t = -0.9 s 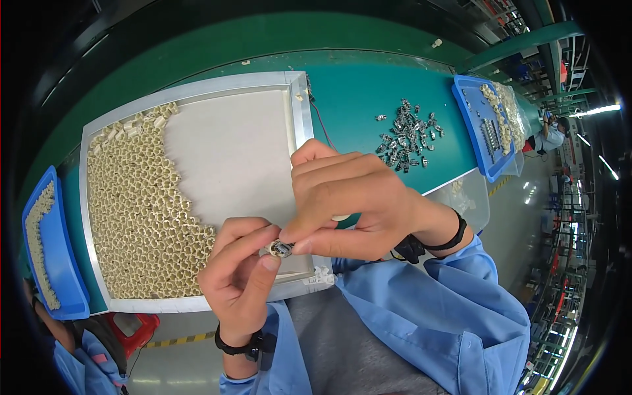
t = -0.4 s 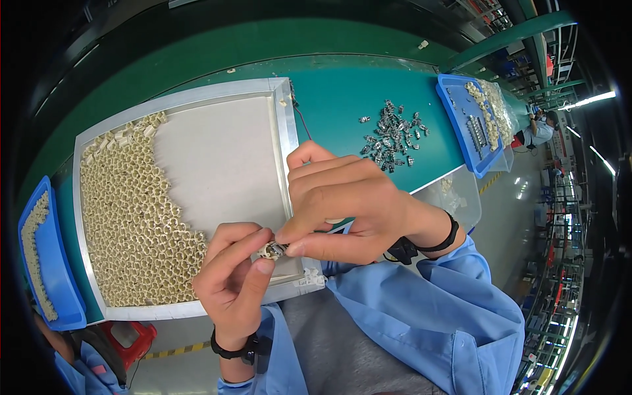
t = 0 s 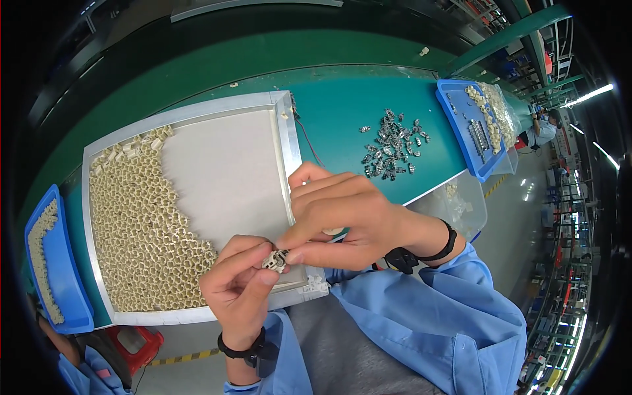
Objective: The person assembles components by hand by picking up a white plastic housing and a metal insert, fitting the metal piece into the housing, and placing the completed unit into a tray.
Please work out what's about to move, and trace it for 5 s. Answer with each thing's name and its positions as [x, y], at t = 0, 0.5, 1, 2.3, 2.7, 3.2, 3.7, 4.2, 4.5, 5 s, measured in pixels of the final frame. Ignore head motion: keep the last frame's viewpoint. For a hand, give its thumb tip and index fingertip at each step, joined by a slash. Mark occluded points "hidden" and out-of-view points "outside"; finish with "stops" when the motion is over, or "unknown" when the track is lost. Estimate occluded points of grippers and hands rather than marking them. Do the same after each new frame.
white plastic housing: [274, 262] [265, 263] [226, 254] [287, 242] [298, 234] [363, 58] [394, 46] [401, 46] stops
small metal insert: [281, 257] [274, 257] [231, 247] hidden hidden hidden hidden hidden hidden hidden
white plastic cap: [333, 231] [326, 238] [268, 200] [300, 227] [303, 232] [368, 55] [396, 44] [403, 44] stops
left hand: [277, 276]/[265, 243] [268, 272]/[257, 249] [229, 267]/[214, 242] [281, 252]/[276, 228] [283, 241]/[276, 213] [259, 198]/[267, 184] [231, 212]/[247, 216] [205, 244]/[206, 231] [178, 268]/[167, 263] [173, 210]/[163, 204]
right hand: [294, 263]/[290, 254] [289, 261]/[281, 256] [274, 219]/[250, 195] [317, 234]/[305, 226] [311, 240]/[296, 233] [363, 66]/[359, 55] [394, 46]/[395, 40] [392, 95]/[388, 85] [374, 131]/[370, 124] [363, 137]/[364, 132]

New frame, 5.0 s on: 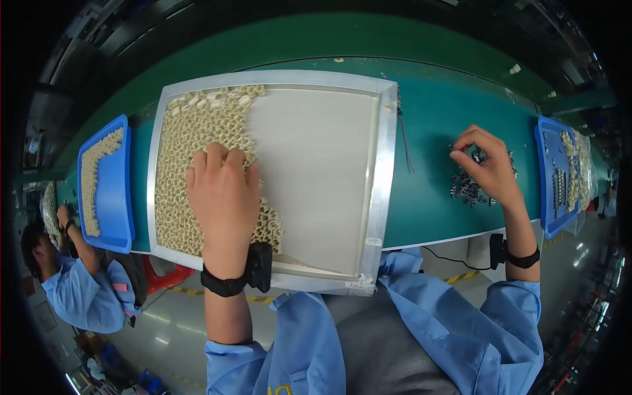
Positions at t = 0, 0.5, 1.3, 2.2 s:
white plastic housing: hidden hidden [326, 254] [330, 276]
small metal insert: hidden [442, 158] [372, 269] [350, 281]
left hand: [248, 169]/[239, 161] [252, 160]/[244, 154] [326, 260]/[318, 239] [333, 287]/[328, 255]
right hand: [459, 155]/[461, 150] [452, 166]/[446, 156] [391, 265]/[387, 255] [366, 282]/[365, 279]

